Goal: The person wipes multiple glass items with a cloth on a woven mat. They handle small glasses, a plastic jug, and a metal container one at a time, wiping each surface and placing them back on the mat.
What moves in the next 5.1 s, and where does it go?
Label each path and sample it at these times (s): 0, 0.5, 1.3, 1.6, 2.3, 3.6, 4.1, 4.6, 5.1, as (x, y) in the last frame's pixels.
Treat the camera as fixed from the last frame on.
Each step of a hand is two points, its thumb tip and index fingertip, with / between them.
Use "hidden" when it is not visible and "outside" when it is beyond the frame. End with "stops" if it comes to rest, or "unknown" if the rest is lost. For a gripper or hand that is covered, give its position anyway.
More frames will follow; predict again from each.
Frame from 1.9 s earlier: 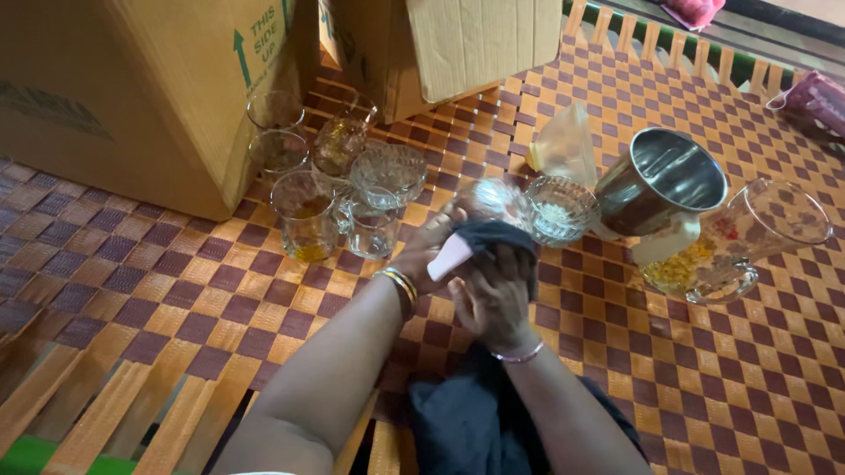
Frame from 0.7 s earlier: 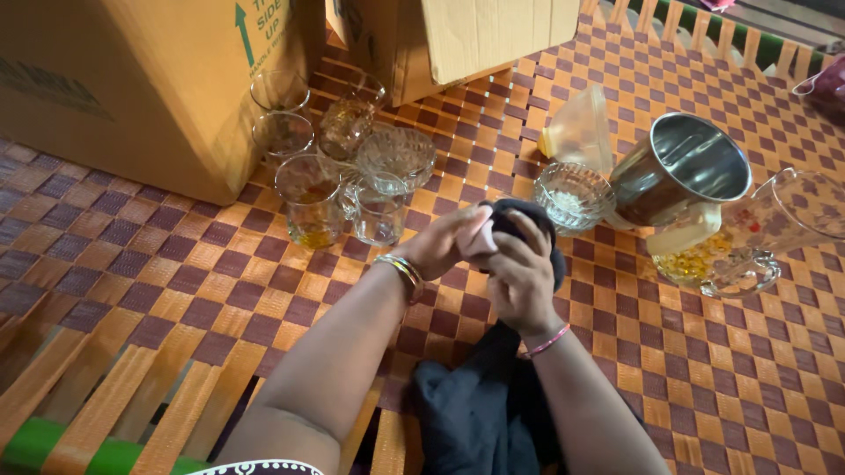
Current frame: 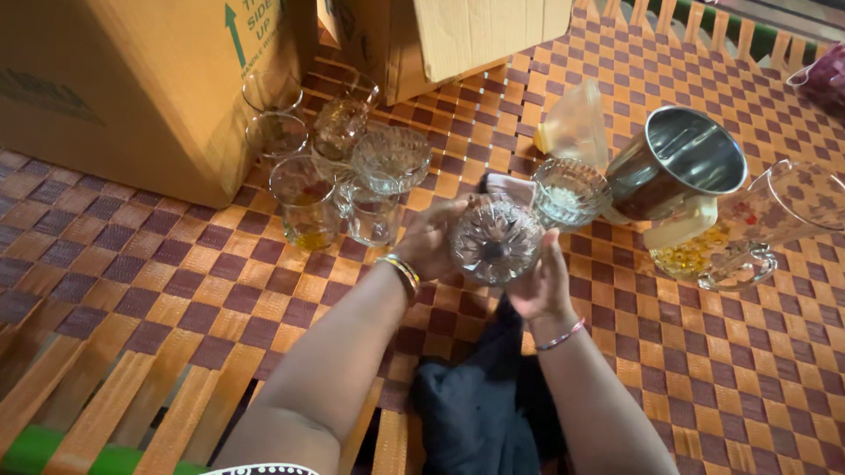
small cut-glass bowl: (495, 240) (482, 233) (480, 236) (482, 249) (503, 232) (514, 235) (420, 129) (386, 156) (394, 165)
left hand: (458, 203)/(484, 199) (469, 216)/(490, 208) (462, 210)/(489, 219) (468, 224)/(493, 209) (458, 212)/(484, 211) (508, 218)/(524, 227) (413, 151)/(416, 155) (365, 164)/(371, 163) (438, 122)/(451, 101)
right hand: (554, 239)/(510, 214) (452, 276)/(465, 246) (475, 275)/(474, 229) (478, 285)/(466, 268) (557, 229)/(537, 208) (562, 227)/(523, 209) (511, 234)/(504, 213) (510, 237)/(506, 214) (506, 248)/(522, 214)

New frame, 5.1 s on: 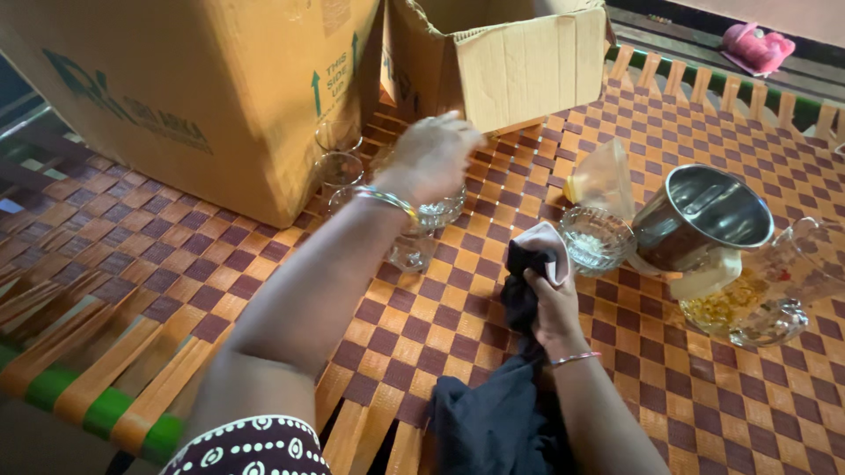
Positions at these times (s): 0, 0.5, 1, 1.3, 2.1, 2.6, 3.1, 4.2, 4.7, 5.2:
dark cloth with pale pink cuff: (515, 380) (510, 385) (509, 385) (509, 386) (497, 391) (502, 386) (499, 397) (502, 391) stops
small cut-glass bowl: (595, 239) (598, 240) (597, 223) (604, 209) (504, 255) (511, 265) (516, 262) (510, 228) (534, 236) (504, 280)
left hand: (471, 159)/(483, 143) (571, 239)/(595, 231) (567, 227)/(604, 228) (566, 220)/(582, 213) (473, 235)/(512, 246) (466, 232)/(507, 248) (477, 241)/(521, 257) (472, 232)/(490, 231) (483, 242)/(510, 240) (500, 252)/(498, 278)
right hand: (526, 272)/(543, 243) (585, 264)/(572, 251) (577, 261)/(565, 250) (573, 262)/(567, 252) (471, 307)/(480, 264) (530, 258)/(513, 260) (472, 313)/(500, 253) (491, 291)/(495, 262) (498, 288)/(500, 258) (527, 273)/(534, 280)

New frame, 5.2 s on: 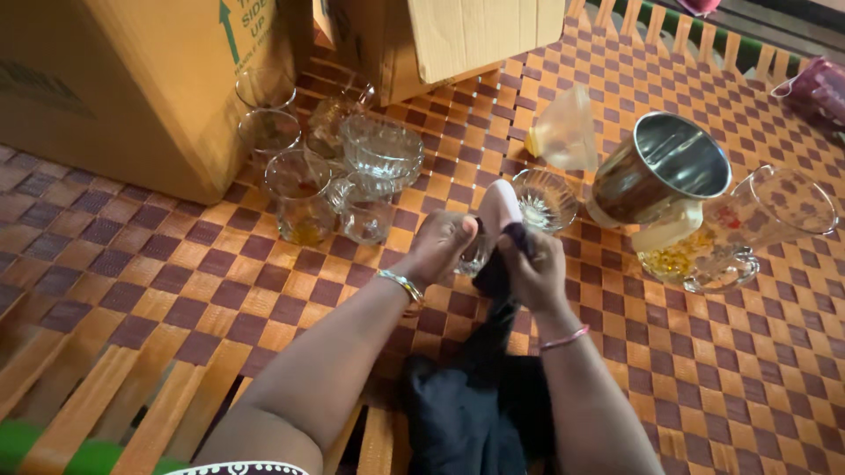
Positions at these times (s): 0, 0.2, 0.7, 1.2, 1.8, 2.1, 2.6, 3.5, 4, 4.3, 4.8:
small cut-glass bowl: (475, 248) (469, 238) (471, 219) (478, 235) (479, 224) (469, 238) (481, 225) (492, 208) (496, 200) (503, 221) (491, 211)
left hand: (474, 224)/(471, 249) (478, 204)/(484, 229) (427, 186)/(482, 188) (443, 206)/(481, 220) (445, 204)/(484, 215) (467, 222)/(485, 217) (450, 201)/(475, 233) (442, 194)/(475, 195) (458, 195)/(499, 202) (487, 232)/(502, 231) (439, 182)/(489, 192)
right hand: (501, 242)/(508, 248) (534, 227)/(523, 235) (539, 235)/(535, 207) (461, 259)/(455, 240) (440, 290)/(455, 240) (448, 274)/(453, 268) (451, 280)/(461, 225) (526, 235)/(547, 218) (460, 268)/(440, 233) (506, 247)/(509, 250) (543, 226)/(506, 209)

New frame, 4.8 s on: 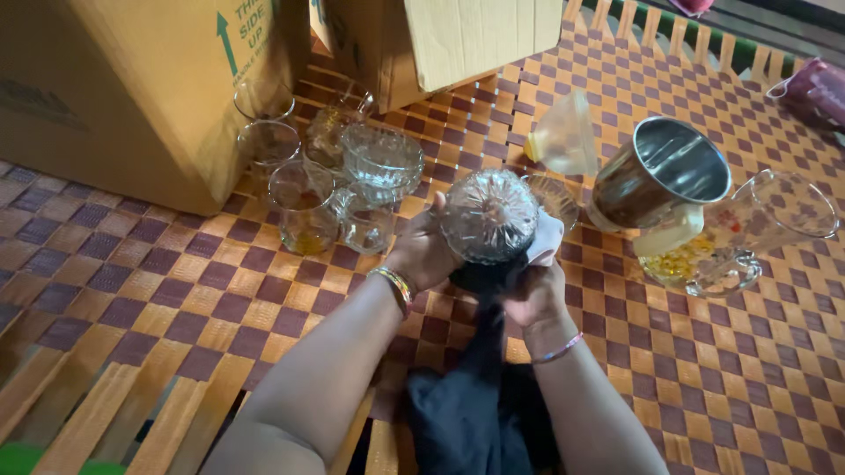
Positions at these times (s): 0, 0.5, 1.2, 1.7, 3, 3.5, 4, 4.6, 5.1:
dark cloth with pale pink cuff: (479, 372) (476, 366) (478, 363) (492, 379) (484, 368) (476, 367) (478, 367) (483, 369) (504, 364)
small cut-glass bowl: (488, 216) (494, 124) (388, 151) (382, 135) stops
small cut-glass bowl: (552, 203) (552, 203) (552, 203) (552, 203) (476, 214) (479, 231) (486, 244) (478, 234) (493, 203)
left hand: (435, 189)/(486, 198) (483, 159)/(466, 158) (372, 164)/(369, 156) (505, 193)/(517, 182) (464, 201)/(491, 193) (460, 205)/(489, 215) (474, 219)/(499, 222) (456, 202)/(482, 200) (465, 205)/(476, 186)
right hand: (542, 232)/(503, 214) (502, 244)/(499, 233) (494, 246)/(489, 233) (550, 281)/(533, 260) (485, 270)/(488, 242) (462, 292)/(464, 237) (463, 270)/(466, 245) (473, 282)/(469, 249) (572, 223)/(577, 217)

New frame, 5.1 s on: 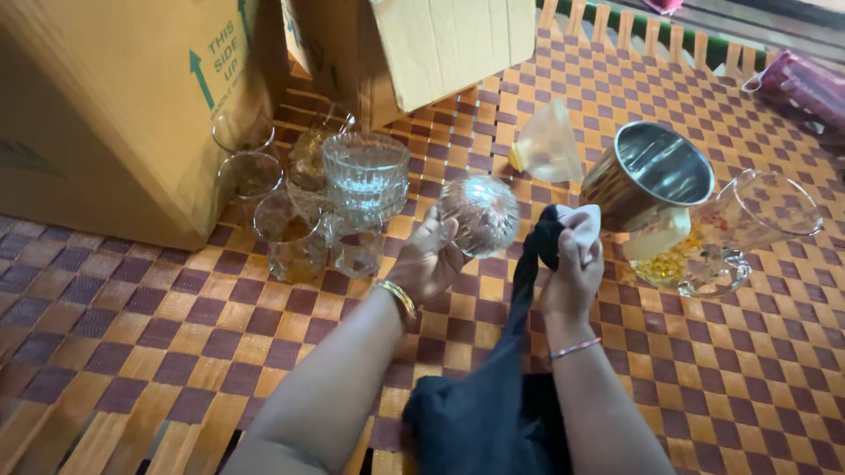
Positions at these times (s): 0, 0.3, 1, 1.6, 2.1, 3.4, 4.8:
dark cloth with pale pink cuff: (499, 376) (481, 369) (495, 385) (484, 385) (491, 377) (490, 375) (501, 368)
small cut-glass bowl: (478, 215) (497, 217) (511, 243) (468, 240) (488, 256) (481, 238) (449, 203)
left hand: (451, 217)/(461, 197) (501, 248)/(504, 223) (465, 213)/(487, 211) (460, 217)/(489, 210) (446, 210)/(492, 219) (441, 204)/(466, 203) (452, 237)/(438, 213)
right hand: (558, 231)/(564, 223) (491, 251)/(517, 214) (529, 270)/(527, 220) (473, 282)/(472, 239) (518, 279)/(524, 243) (496, 262)/(498, 233) (519, 238)/(522, 227)

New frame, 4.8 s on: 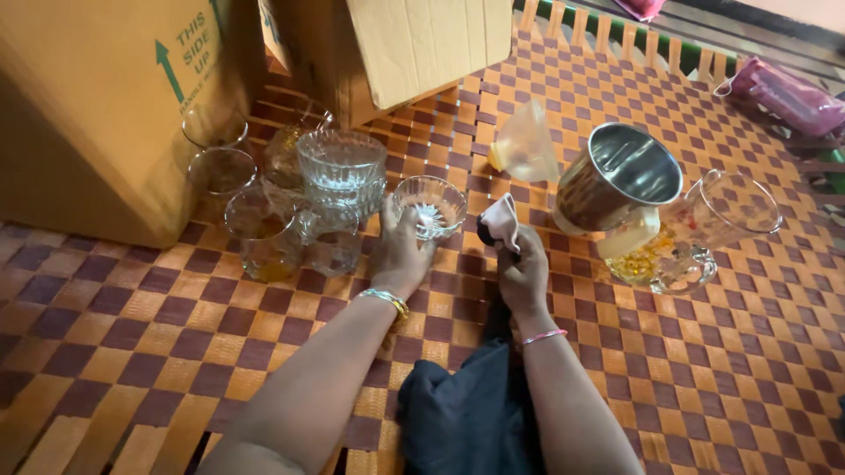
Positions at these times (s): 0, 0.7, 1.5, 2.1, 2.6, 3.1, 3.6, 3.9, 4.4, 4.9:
dark cloth with pale pink cuff: (483, 372) (484, 377) (485, 366) (483, 381) (481, 387) (476, 397) (473, 392) (475, 380) (473, 392) (489, 386)
small cut-glass bowl: (429, 207) (421, 188) stops
translucent plastic dome lid with yellow knob: (524, 144) (524, 144) (528, 145) (508, 179) (525, 218) (509, 238) (513, 239) (504, 233) (505, 243) (483, 248)
left hand: (433, 242)/(419, 218) (450, 243)/(410, 203) (528, 148)/(505, 122) (498, 197)/(494, 160) (522, 249)/(496, 179) (461, 216)/(469, 196) (488, 241)/(474, 201) (467, 228)/(475, 206) (485, 238)/(468, 202) (434, 205)/(477, 210)
right hand: (500, 241)/(502, 230) (510, 237)/(511, 229) (542, 232)/(539, 220) (502, 242)/(531, 213) (528, 239)/(529, 212) (460, 295)/(467, 241) (457, 302)/(460, 262) (491, 276)/(487, 245) (480, 272)/(480, 257) (549, 257)/(545, 235)

